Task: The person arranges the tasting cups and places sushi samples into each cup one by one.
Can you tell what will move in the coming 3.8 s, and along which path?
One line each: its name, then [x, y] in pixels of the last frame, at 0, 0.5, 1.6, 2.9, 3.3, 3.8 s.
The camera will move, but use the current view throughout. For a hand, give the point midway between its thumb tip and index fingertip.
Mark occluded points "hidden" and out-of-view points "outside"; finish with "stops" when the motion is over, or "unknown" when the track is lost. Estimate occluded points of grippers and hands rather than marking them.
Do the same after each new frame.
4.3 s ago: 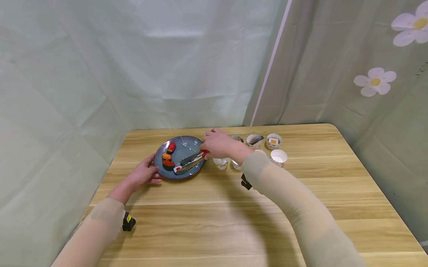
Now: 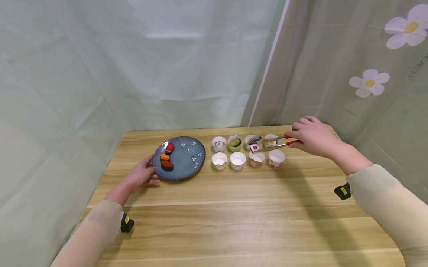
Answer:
metal tongs with red handles: hidden [295, 147] [297, 150] [295, 149] [288, 145] [278, 142]
white sushi roll with red center: hidden [273, 150] [275, 155] [276, 163] stops

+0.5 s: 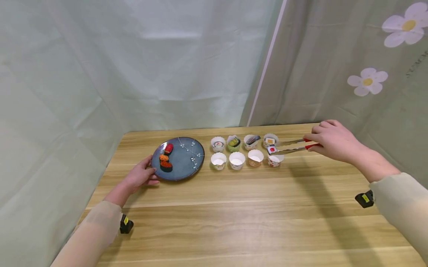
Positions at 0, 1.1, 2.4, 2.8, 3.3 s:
metal tongs with red handles: [294, 146] [296, 150] [294, 149] [287, 145] [276, 141]
white sushi roll with red center: [272, 150] [274, 155] [275, 162] stops
right hand: [301, 147] [302, 150] [299, 147] [292, 144] [282, 140]

